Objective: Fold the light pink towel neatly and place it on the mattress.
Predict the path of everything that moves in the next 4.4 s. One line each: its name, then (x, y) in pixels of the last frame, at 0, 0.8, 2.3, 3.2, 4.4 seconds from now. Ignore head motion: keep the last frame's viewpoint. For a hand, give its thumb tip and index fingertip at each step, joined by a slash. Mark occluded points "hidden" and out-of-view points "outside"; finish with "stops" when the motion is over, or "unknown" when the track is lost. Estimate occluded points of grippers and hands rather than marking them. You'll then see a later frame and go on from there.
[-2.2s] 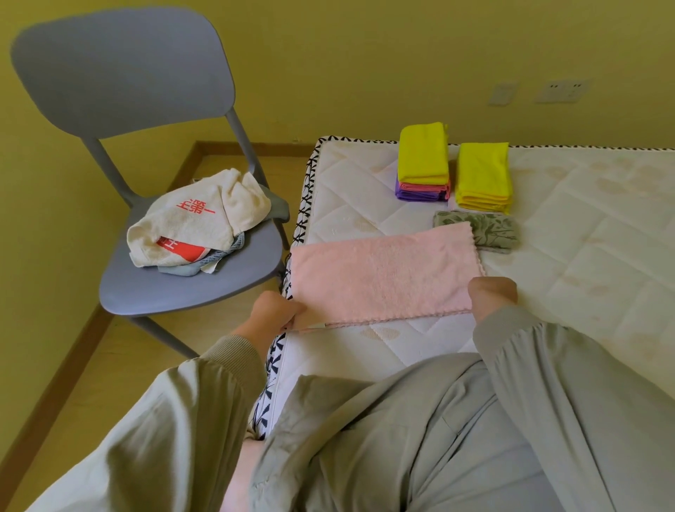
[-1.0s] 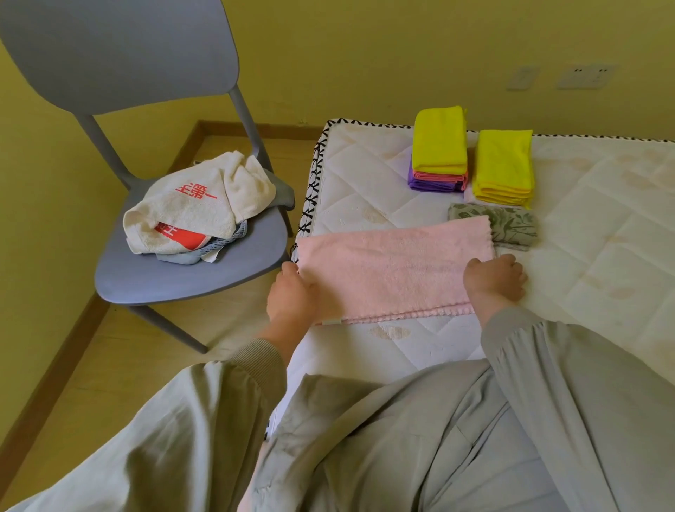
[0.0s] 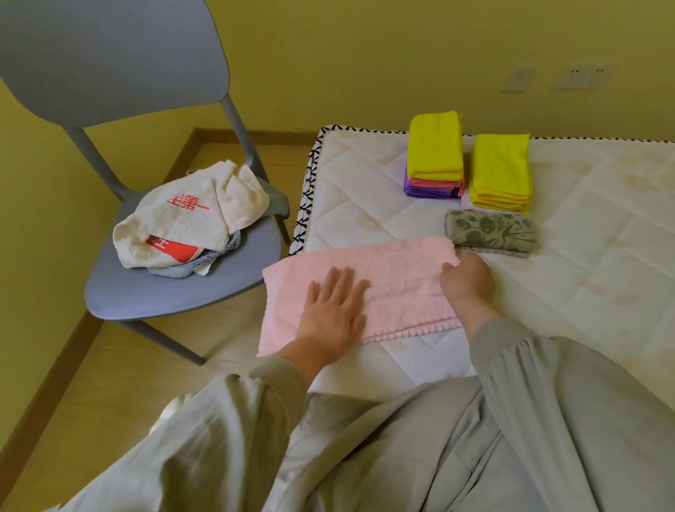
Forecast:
light pink towel: (361, 289) (367, 288) (343, 292) (194, 240) (267, 255)
left hand: (364, 309)/(366, 276) (378, 324)/(375, 331) (361, 234)/(348, 186) (89, 33)/(41, 86) outside/(25, 106)
right hand: (450, 263)/(460, 263) (468, 295)/(472, 295) (373, 220)/(374, 210) (287, 172)/(301, 165) (339, 69)/(350, 58)

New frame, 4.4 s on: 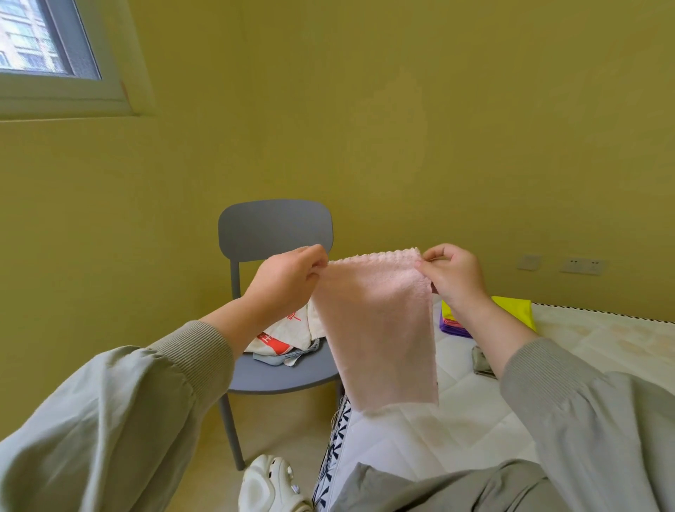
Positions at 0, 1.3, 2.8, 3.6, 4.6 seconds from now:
light pink towel: (382, 327) (389, 369) (364, 358) (402, 383) (400, 409)
left hand: (307, 267)/(318, 265) (320, 313)/(331, 311) (305, 283)/(318, 283) (353, 288)/(353, 294) (366, 363)/(369, 360)
right hand: (416, 264)/(422, 263) (406, 281)/(406, 282) (418, 286)/(411, 277) (444, 292)/(447, 298) (432, 370)/(430, 364)

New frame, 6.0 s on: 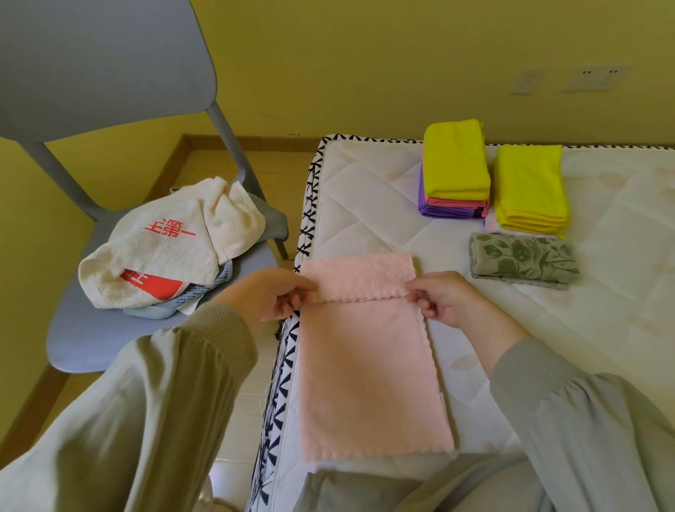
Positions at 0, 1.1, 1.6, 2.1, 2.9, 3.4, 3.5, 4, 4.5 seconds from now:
light pink towel: (369, 357) (372, 358) (373, 359) (374, 359) (371, 319) (371, 337) (371, 338) (372, 338) (402, 312)
left hand: (317, 291)/(307, 294) (318, 303)/(308, 290) (320, 311)/(312, 289) (313, 306)/(302, 306) (311, 307)/(312, 293) (314, 325)/(318, 292) (316, 332)/(317, 292) (336, 311)/(295, 301) (367, 321)/(357, 306)
right hand: (406, 292)/(410, 292) (415, 308)/(416, 290) (420, 314)/(419, 293) (422, 316)/(435, 322) (419, 305)/(414, 293) (410, 325)/(410, 306) (411, 332)/(413, 304) (398, 334)/(415, 331) (431, 298)/(436, 286)

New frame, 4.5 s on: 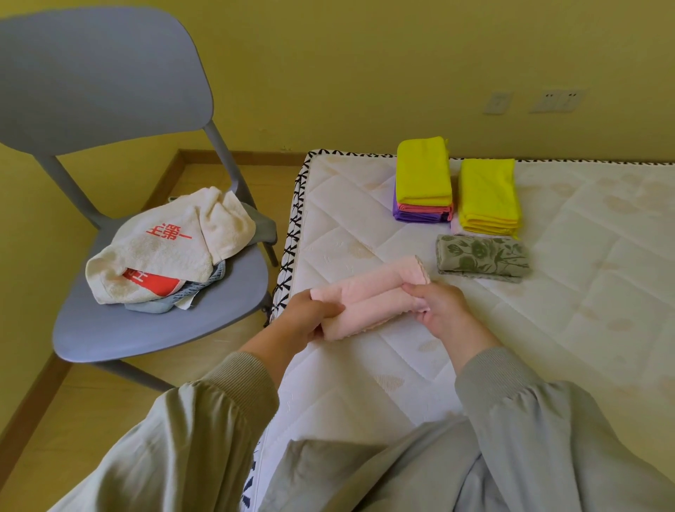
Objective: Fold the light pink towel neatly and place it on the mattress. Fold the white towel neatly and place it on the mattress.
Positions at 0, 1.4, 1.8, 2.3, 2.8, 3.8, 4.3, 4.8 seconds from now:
light pink towel: (371, 298) (410, 264) (415, 256) stops
left hand: (344, 310)/(336, 298) (392, 259)/(389, 257) (397, 245)/(387, 232) (401, 258)/(399, 234) (407, 261)/(404, 240) (277, 282)/(277, 250) (132, 282)/(129, 256) (122, 288)/(124, 261)
right hand: (400, 289)/(406, 280) (411, 272)/(420, 287) (426, 256)/(440, 280) (430, 258)/(433, 244) (431, 256)/(432, 243) (322, 248)/(326, 229) (189, 270)/(188, 255) (165, 274)/(168, 264)

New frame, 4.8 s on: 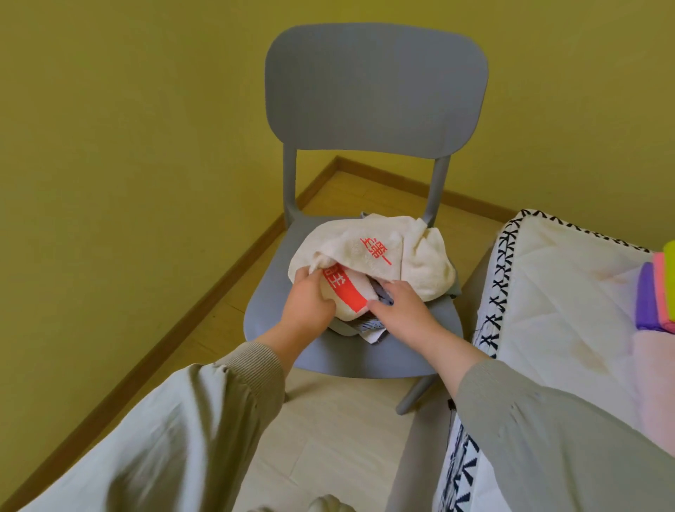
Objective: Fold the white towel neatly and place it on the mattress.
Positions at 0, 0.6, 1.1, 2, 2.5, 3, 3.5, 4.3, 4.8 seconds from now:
white towel with red lettering: (370, 260) (439, 193) outside hidden hidden hidden hidden hidden hidden
left hand: (321, 298)/(327, 268) (425, 95)/(468, 77) unknown
right hand: (369, 301)/(368, 289) (488, 164)/(511, 118) unknown

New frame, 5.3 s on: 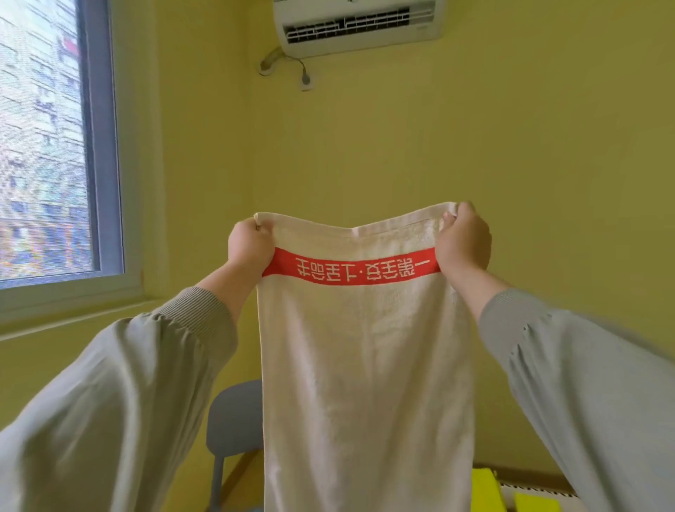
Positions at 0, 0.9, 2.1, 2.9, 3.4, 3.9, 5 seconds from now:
white towel with red lettering: (367, 364) (417, 417) outside outside outside outside outside
left hand: (260, 219)/(272, 233) (307, 268)/(307, 293) (338, 389)/(339, 389) (339, 408)/(337, 411) (329, 478)/(333, 473) outside outside
right hand: (456, 210)/(453, 222) (499, 262)/(497, 266) (432, 384)/(431, 390) (441, 405)/(437, 404) (465, 467)/(460, 464) outside outside

